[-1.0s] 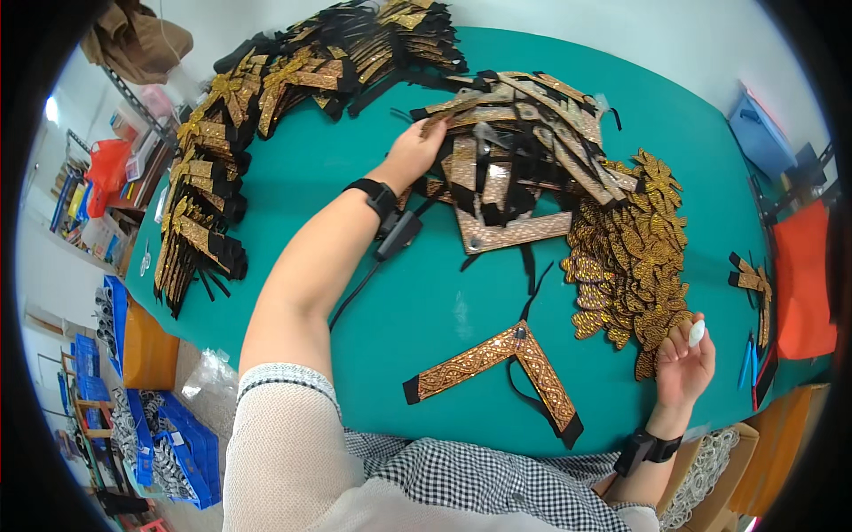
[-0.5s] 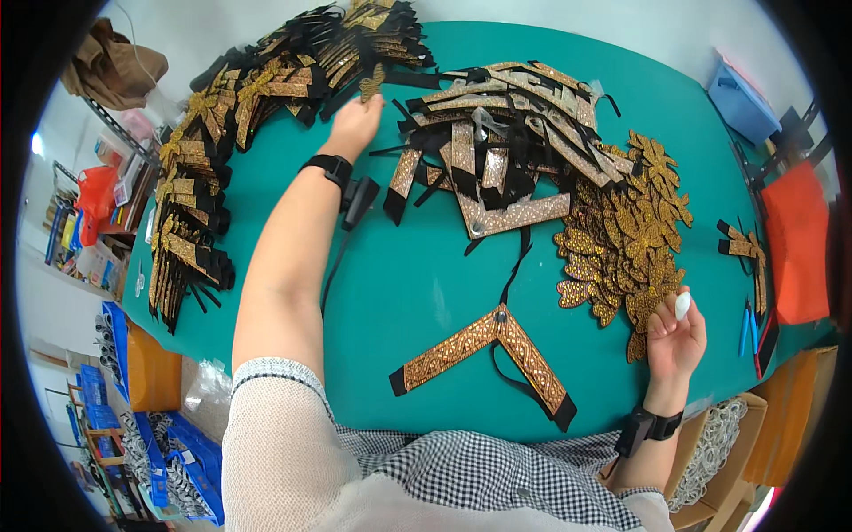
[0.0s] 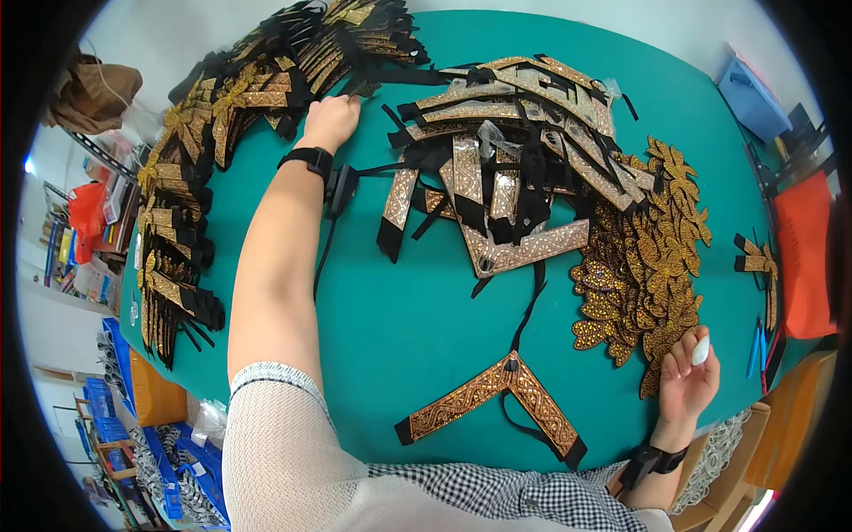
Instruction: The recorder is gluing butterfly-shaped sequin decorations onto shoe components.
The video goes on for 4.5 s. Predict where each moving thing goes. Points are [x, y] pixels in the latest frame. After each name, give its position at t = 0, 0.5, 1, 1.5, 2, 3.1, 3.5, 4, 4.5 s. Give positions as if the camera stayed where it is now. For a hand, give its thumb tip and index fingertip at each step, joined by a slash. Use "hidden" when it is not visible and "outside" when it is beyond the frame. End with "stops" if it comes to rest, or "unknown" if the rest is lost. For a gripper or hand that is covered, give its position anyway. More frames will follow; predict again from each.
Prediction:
gold sequin butterfly decoration: [359, 86] [462, 167] [477, 403] [471, 409] [493, 391] [505, 385] [511, 363] [503, 350] [504, 347]
white glue bottle: [700, 350] [702, 351] [659, 340] [564, 344] [560, 337] [559, 338] [584, 308] stops
left hand: [351, 100]/[345, 110] [440, 178]/[443, 197] [452, 414]/[475, 383] [465, 391]/[468, 373] [462, 382]/[463, 364] [478, 377]/[477, 362] [489, 356]/[488, 341] [476, 333]/[476, 322] [478, 334]/[479, 320]
right hand: [710, 341]/[705, 330] [712, 343]/[707, 330] [684, 340]/[670, 313] [580, 343]/[576, 316] [572, 337]/[568, 310] [569, 338]/[569, 309] [602, 301]/[599, 285] stops

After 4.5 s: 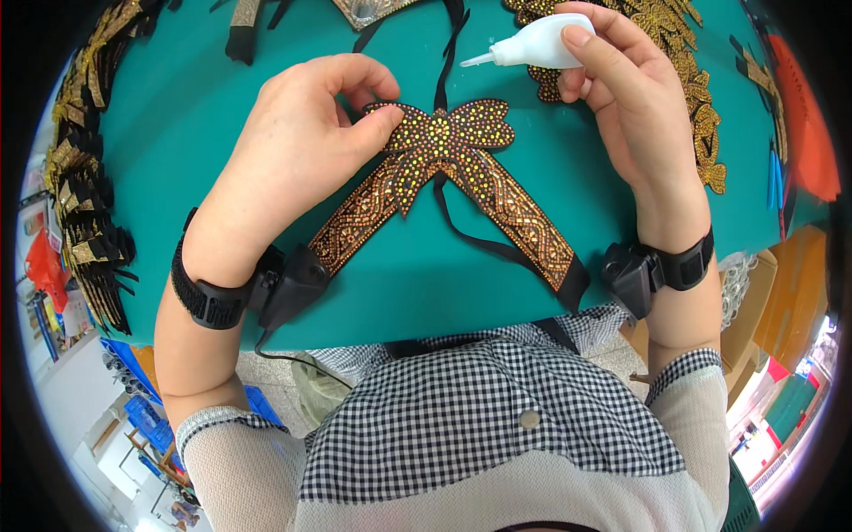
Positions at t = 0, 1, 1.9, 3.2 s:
gold sequin butterfly decoration: [438, 134] [449, 132] [471, 142] [443, 138]
white glue bottle: [542, 43] [566, 36] [576, 49] [590, 39]
left hand: [384, 115]/[382, 96] [414, 182]/[452, 147] [445, 208]/[455, 156] unknown
right hand: [569, 23]/[555, 13] [609, 26]/[575, 6] [609, 34]/[586, 17] [624, 29]/[601, 9]

